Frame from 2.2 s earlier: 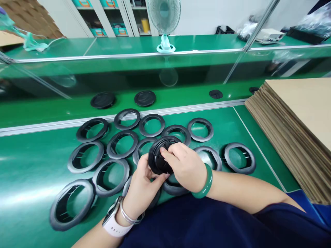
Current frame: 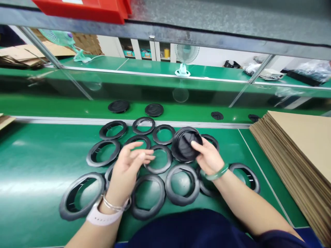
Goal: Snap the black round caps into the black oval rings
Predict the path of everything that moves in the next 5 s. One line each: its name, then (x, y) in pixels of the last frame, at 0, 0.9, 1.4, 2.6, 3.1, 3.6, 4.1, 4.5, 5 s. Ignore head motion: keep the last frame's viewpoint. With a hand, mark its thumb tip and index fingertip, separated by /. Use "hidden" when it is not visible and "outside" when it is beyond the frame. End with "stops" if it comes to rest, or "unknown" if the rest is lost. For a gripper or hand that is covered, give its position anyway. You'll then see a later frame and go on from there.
black oval ring: (187, 145) (190, 138) (183, 111) (178, 111) stops
black round cap: (187, 145) (190, 137) (183, 110) (178, 110) stops
black oval ring: (182, 183) (182, 183) (183, 185) (173, 163) (175, 164) (176, 166) (176, 167) stops
black round cap: (217, 116) (217, 116) (217, 116) (199, 131) (183, 161) (181, 164) (180, 166) (180, 167) (176, 168)
left hand: (146, 153)/(145, 145) (174, 206)/(182, 190) (172, 198)/(182, 197) (175, 181)/(168, 176) (179, 180)/(172, 163) (178, 181)/(172, 166) (180, 182)/(172, 167) (180, 182)/(172, 167) (174, 175)/(169, 160)
right hand: (190, 144)/(191, 139) (202, 133)/(198, 133) (182, 114)/(183, 110) (197, 130)/(198, 130) (181, 164)/(178, 165) (183, 165)/(177, 167) (180, 166)/(176, 164) (181, 166)/(175, 158) (182, 157)/(181, 155)

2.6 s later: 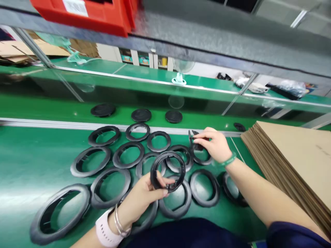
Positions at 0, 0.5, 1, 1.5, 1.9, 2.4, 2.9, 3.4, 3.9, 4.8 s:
black oval ring: (168, 172) (170, 173) (171, 175) (171, 176) (171, 177) (170, 178) (170, 180) (170, 183) (202, 144) (190, 138)
black round cap: (194, 140) (177, 171) (176, 174) (175, 175) (174, 177) (171, 178) (170, 181) (171, 184) (203, 144) (190, 137)
black oval ring: (175, 200) (175, 200) (175, 200) (175, 200) (175, 200) (175, 200) (175, 200) (175, 200) (175, 200) (181, 203)
left hand: (169, 192)/(162, 187) (173, 191)/(167, 172) (173, 192)/(166, 175) (174, 193)/(166, 177) (175, 193)/(166, 176) (169, 186)/(163, 169) (168, 183)/(164, 173) (168, 184)/(166, 174) (179, 226)/(181, 213) (171, 207)/(179, 200)
right hand: (193, 138)/(194, 138) (177, 173)/(173, 174) (178, 174)/(172, 176) (175, 175)/(171, 174) (176, 176)/(170, 168) (178, 166)/(177, 163) (176, 170)/(178, 167) (171, 185)/(173, 169) (206, 142)/(206, 138) (199, 129)/(195, 130)

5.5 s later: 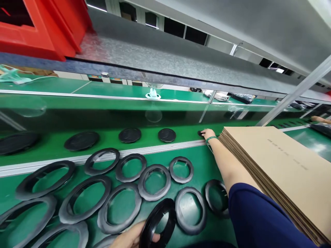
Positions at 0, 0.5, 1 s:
black oval ring: (154, 233) (153, 223) (154, 225)
black round cap: (201, 133) (182, 156) (157, 227)
right hand: (197, 130)/(199, 129) (183, 150)/(182, 150) (159, 223)/(155, 222)

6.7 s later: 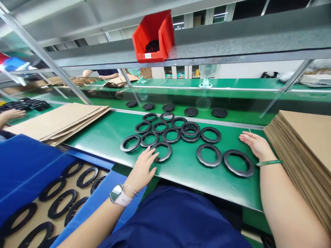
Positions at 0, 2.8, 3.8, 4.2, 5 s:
black oval ring: (161, 152) (192, 146) stops
black round cap: hidden (231, 119) (195, 138) stops
left hand: (155, 167)/(159, 157) (191, 146)/(188, 146) (193, 151)/(190, 143) stops
right hand: (243, 137)/(243, 134) (231, 115)/(231, 117) (197, 139)/(193, 138) (196, 138)/(194, 139) (193, 140)/(192, 141)

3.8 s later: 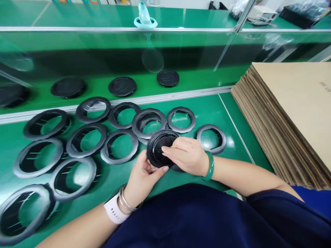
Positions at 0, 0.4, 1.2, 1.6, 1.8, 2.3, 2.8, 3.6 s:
black oval ring: (163, 149) (163, 150) (163, 151) (163, 150) (164, 150) (163, 152) (162, 161) (162, 160)
black round cap: (165, 150) (165, 151) (164, 152) (164, 151) (165, 152) (164, 154) (162, 162) (162, 161)
left hand: (169, 167)/(159, 152) (169, 167)/(159, 152) (167, 167)/(158, 152) (165, 167)/(157, 153) (166, 168)/(157, 154) (166, 170)/(156, 154) (163, 171)/(154, 150) (159, 162)/(154, 152)
right hand: (169, 151)/(162, 152) (167, 151)/(164, 152) (164, 154)/(163, 155) (164, 154)/(159, 149) (164, 154)/(159, 147) (166, 156)/(158, 148) (168, 145)/(164, 142) (165, 163)/(162, 142)

